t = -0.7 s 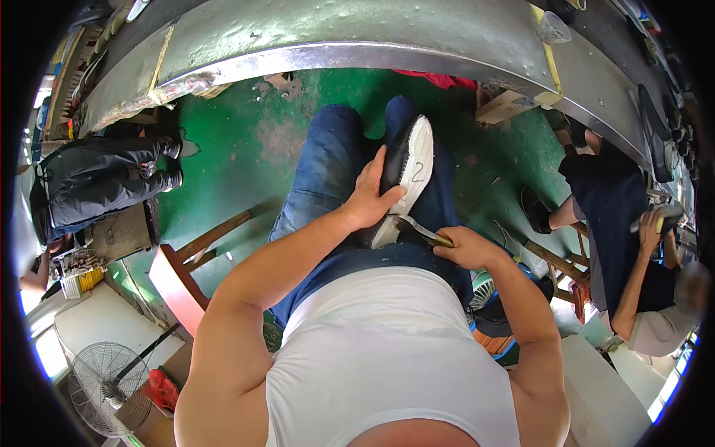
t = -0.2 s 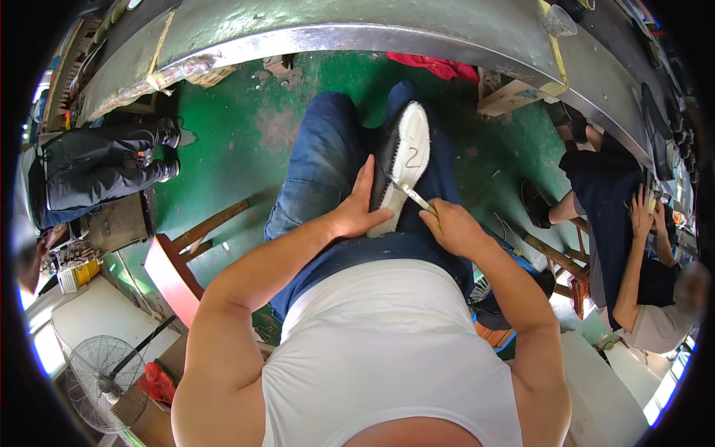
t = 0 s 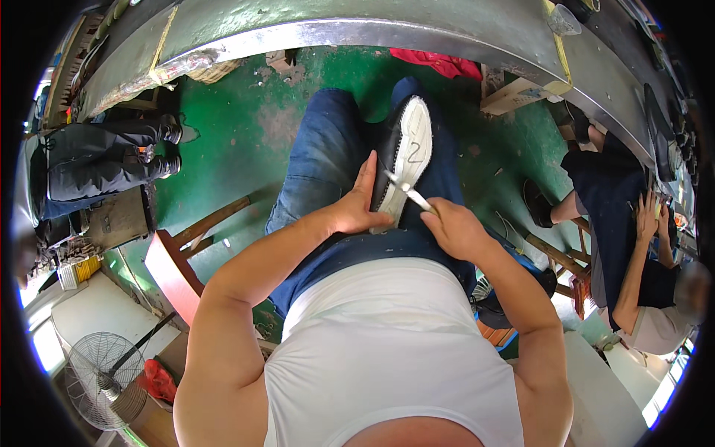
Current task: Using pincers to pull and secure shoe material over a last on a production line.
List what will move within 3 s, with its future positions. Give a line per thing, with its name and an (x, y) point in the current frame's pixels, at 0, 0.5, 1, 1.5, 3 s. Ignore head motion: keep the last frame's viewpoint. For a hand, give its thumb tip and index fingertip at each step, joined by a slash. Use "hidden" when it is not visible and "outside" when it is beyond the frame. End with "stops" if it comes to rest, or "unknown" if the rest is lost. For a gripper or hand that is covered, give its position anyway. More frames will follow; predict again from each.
black shoe on a last with white insole: (404, 160) (377, 112) (381, 51) (383, 36) (385, 149)
metal lasting pincers: (416, 198) (442, 200) (428, 228) (428, 228) hidden
left hand: (388, 214)/(369, 150) (316, 134)/(372, 95) (333, 43)/(405, 40) (343, 43)/(394, 40) (370, 148)/(370, 132)
right hand: (423, 213)/(432, 213) (443, 214)/(445, 223) (434, 150)/(453, 98) (397, 131)/(426, 23) (374, 158)/(404, 133)

